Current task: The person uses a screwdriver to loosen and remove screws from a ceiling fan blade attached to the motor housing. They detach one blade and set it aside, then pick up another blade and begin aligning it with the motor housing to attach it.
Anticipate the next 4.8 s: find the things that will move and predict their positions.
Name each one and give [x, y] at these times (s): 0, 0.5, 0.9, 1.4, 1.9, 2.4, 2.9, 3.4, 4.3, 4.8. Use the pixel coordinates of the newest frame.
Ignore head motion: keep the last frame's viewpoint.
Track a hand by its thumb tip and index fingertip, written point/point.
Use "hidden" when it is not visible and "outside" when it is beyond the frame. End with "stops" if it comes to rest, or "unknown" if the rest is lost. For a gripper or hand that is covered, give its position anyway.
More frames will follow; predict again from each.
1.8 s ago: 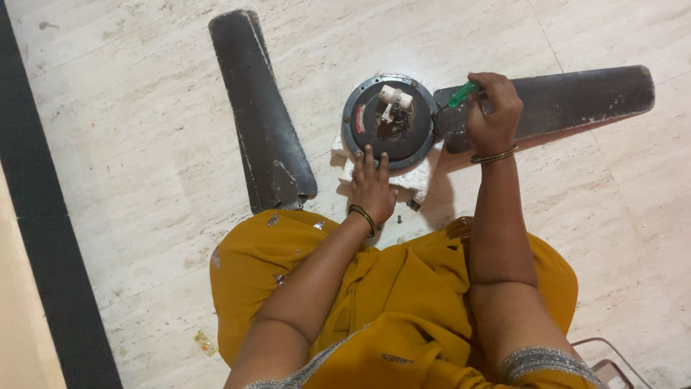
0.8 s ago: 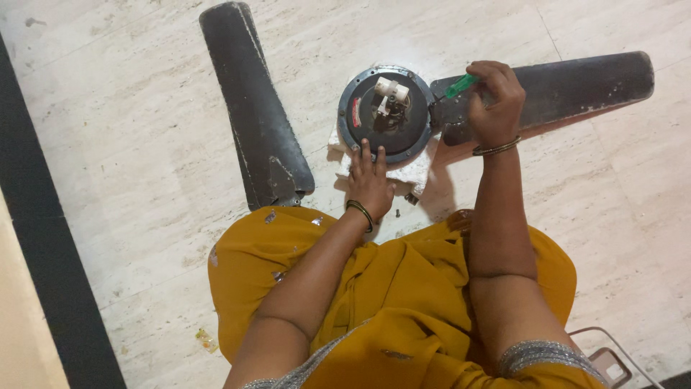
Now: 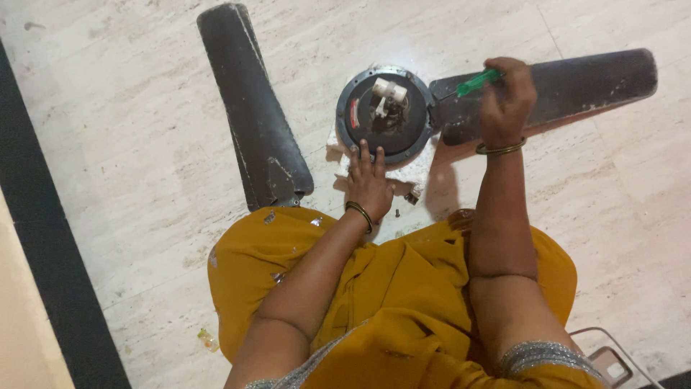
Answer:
green-handled screwdriver: [470, 85] hidden hidden hidden hidden hidden hidden hidden [479, 151] [504, 162]
dark brown fan blade: [548, 91] [548, 91] [548, 91] [548, 91] [548, 91] [548, 91] [548, 91] [548, 91] [571, 85] [584, 64]
small dark screw: [432, 104] [413, 193] stops
left hand: [391, 186]/[377, 147] [392, 187]/[378, 146] [392, 185]/[377, 145] [392, 184]/[377, 145] [393, 178]/[379, 140] [394, 173]/[387, 138] [394, 182]/[385, 145] [390, 178]/[380, 145] [393, 175]/[382, 148] [385, 149]/[367, 128]
right hand: [495, 82]/[490, 66] [456, 88]/[460, 88] [433, 101]/[440, 100] [436, 101]/[434, 98] [432, 148]/[430, 144] [413, 202]/[407, 178] [401, 185]/[401, 178] [455, 151]/[459, 147] [500, 107]/[502, 113] [516, 121]/[523, 117]

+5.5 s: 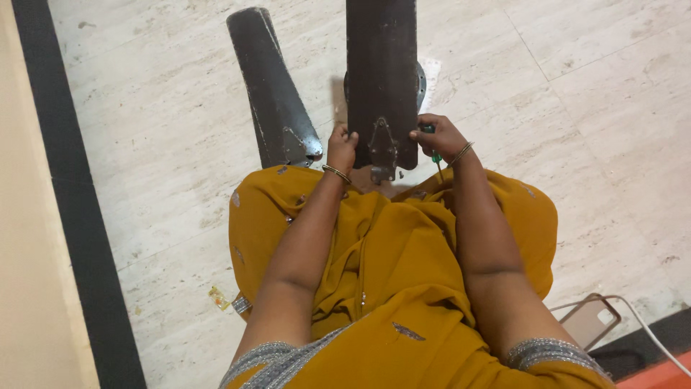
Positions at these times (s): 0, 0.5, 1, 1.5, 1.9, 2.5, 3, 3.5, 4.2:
green-handled screwdriver: [435, 155] [449, 163] [446, 161] [446, 161] [444, 161] [439, 143] [465, 146] [460, 157] [450, 159]
dark brown fan blade: [382, 63] [300, 71] [278, 74] [274, 72] [274, 77] [286, 95] stops
round fan motor housing: [419, 86] [419, 86] [419, 86] [419, 86] [419, 86] [419, 86] [419, 86] [419, 86] [381, 96]
white foam block: [429, 92] [429, 92] [429, 92] [429, 92] [429, 92] [429, 92] [429, 92] [380, 130] [386, 141]
left hand: [358, 132]/[356, 127] [291, 122]/[283, 117] [275, 127]/[275, 126] [274, 133]/[265, 133] [291, 127]/[269, 127] [411, 225]/[416, 213] [366, 299]/[405, 281] [345, 138]/[332, 123] [359, 156]/[340, 141]
right hand: [410, 134]/[410, 130] [419, 135]/[417, 131] [421, 134]/[419, 130] [418, 135]/[415, 130] [416, 137]/[413, 132] [425, 144]/[424, 134] [458, 117]/[460, 107] [445, 129]/[445, 123] [427, 139]/[431, 133]

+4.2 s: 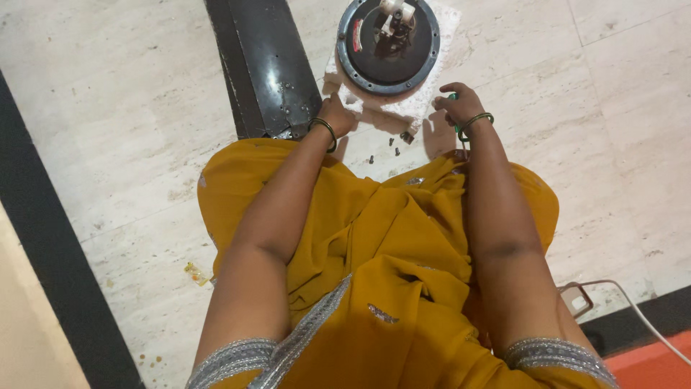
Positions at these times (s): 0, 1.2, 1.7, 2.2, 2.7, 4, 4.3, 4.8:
green-handled screwdriver: [458, 125] [454, 101] hidden hidden hidden hidden hidden hidden
dark brown fan blade: [272, 52] [272, 52] [272, 52] [272, 52] [272, 52] [272, 52] [272, 52] [252, 45]
left hand: [353, 114]/[332, 92] [358, 129]/[355, 107] [352, 127]/[344, 110] [363, 157]/[373, 140] [373, 142]/[377, 140] [349, 114]/[351, 109] [302, 88]/[288, 78] [280, 94]/[244, 104]
right hand: [435, 100]/[440, 90] [437, 101]/[448, 90] [414, 137]/[415, 132] [400, 126]/[404, 127] [396, 127]/[401, 124] [404, 133]/[399, 107] [409, 119]/[408, 109] [399, 131]/[396, 112]

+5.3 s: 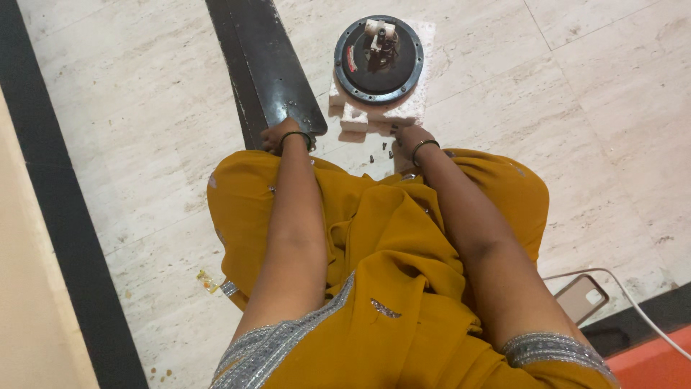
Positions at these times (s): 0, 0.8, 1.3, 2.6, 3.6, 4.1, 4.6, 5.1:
green-handled screwdriver: hidden hidden hidden [433, 134] [485, 120] [483, 121] [482, 118] [481, 113]
dark brown fan blade: [275, 61] [276, 61] [274, 58] [397, 62] [528, 60] [528, 60] [524, 58] [520, 55]
round fan motor housing: [378, 59] [378, 59] [378, 59] [378, 59] [383, 71] [384, 71] [380, 71] [378, 73]
white foam block: [377, 107] [377, 107] [377, 107] hidden [384, 117] stops
left hand: [289, 120]/[267, 135] [286, 127]/[279, 133] [270, 108]/[268, 111] [321, 102]/[330, 102] [367, 124]/[346, 108] [371, 132]/[344, 110] [374, 134]/[346, 110] [376, 133]/[342, 117]
right hand: [395, 145]/[400, 145] [393, 147]/[396, 144] [395, 148]/[398, 145] [435, 93]/[424, 98] [518, 72]/[508, 74] [513, 73]/[507, 81] [513, 71]/[504, 76] [511, 67]/[503, 71]

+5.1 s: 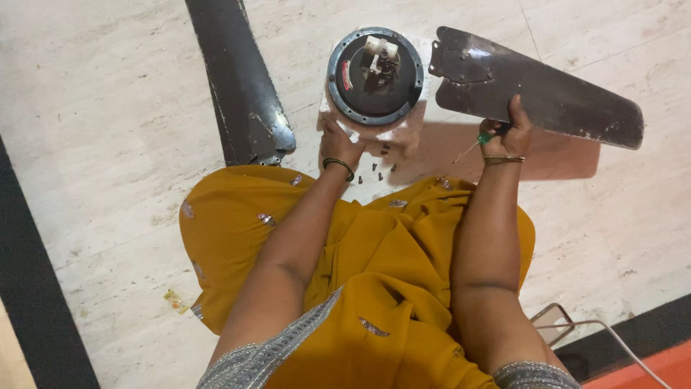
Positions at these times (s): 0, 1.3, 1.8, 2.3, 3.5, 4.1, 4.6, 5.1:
green-handled screwdriver: [482, 139] [465, 139] [459, 142] [455, 144] [446, 155] [427, 155] [418, 158] [421, 148]
dark brown fan blade: [536, 92] [533, 98] [511, 116] [503, 112] stops
round fan motor housing: [375, 77] [361, 72] [365, 75] [367, 75] [363, 84] stops
white foam block: [373, 128] [356, 124] stops
left hand: [366, 142]/[330, 119] [340, 137]/[307, 105] [335, 134]/[316, 109] [337, 134]/[320, 108] [344, 146]/[343, 129] [368, 173]/[379, 151] [367, 185]/[380, 148] [368, 189]/[381, 150]
right hand: [520, 96]/[511, 98] [487, 96]/[484, 104] [478, 101]/[476, 110] [473, 104]/[463, 112] [453, 126]/[449, 127] [422, 136]/[426, 131] [432, 134]/[433, 131] [414, 142]/[428, 132]

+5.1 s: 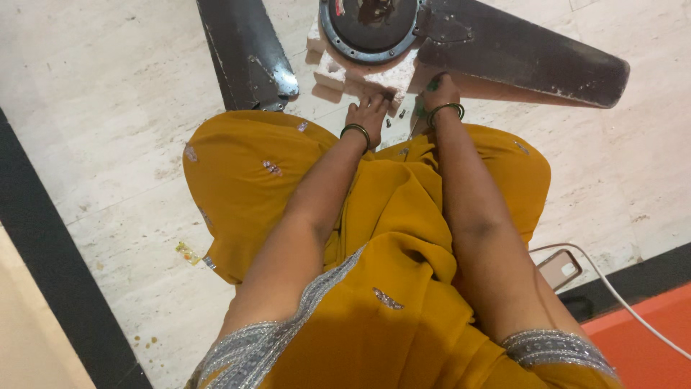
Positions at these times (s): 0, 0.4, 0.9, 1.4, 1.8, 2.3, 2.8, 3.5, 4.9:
green-handled screwdriver: [429, 97] [423, 109] [431, 92] [430, 93] [433, 94] [429, 99] [422, 107] [413, 120] [412, 116]
left hand: [371, 144]/[386, 101] [368, 129]/[380, 99] [372, 125]/[367, 113] [373, 119]/[371, 111] [373, 118]/[369, 112] [378, 114]/[374, 108] [383, 106]/[382, 103] [418, 108]/[419, 77] [410, 86]/[409, 69]
right hand: [420, 91]/[436, 78] [425, 99]/[440, 77] [410, 111]/[415, 104] [403, 112]/[406, 108] [398, 110]/[402, 107] [386, 121]/[390, 116] [385, 117]/[385, 114] [430, 53]/[432, 46] [421, 56]/[421, 50]

